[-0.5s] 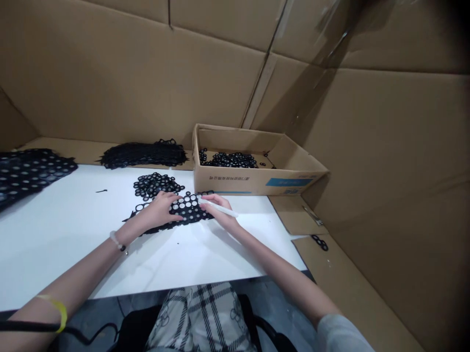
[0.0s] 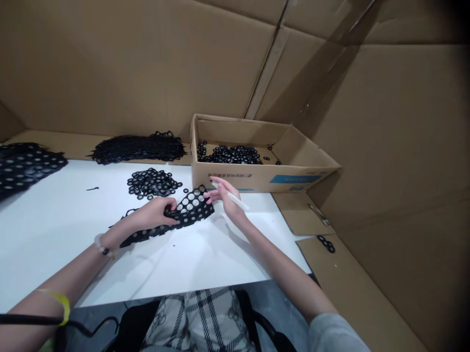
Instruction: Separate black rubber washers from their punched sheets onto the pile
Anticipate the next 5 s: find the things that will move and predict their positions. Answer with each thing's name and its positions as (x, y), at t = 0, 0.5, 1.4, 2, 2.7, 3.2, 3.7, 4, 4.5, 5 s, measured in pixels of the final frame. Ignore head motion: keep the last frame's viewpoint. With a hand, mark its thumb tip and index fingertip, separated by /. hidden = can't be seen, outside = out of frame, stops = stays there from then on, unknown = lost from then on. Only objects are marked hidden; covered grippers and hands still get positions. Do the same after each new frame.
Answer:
white pen-shaped tool: (234, 198) (222, 207) (229, 209) (237, 202) (233, 207) (224, 219) (220, 221) (217, 222) (226, 219) (220, 219)
left hand: (178, 220)/(173, 212) (177, 224)/(177, 221) (187, 218)/(187, 214) (184, 218)/(182, 211) (188, 213)/(185, 211) (188, 212)/(184, 212) (189, 210)/(187, 210) (187, 213)/(186, 210) (185, 213)/(178, 211) (187, 208)/(180, 211)
right hand: (216, 185)/(209, 186) (203, 208)/(212, 203) (208, 199)/(221, 201) (219, 194)/(231, 193) (220, 199)/(215, 190) (203, 213)/(197, 210) stops

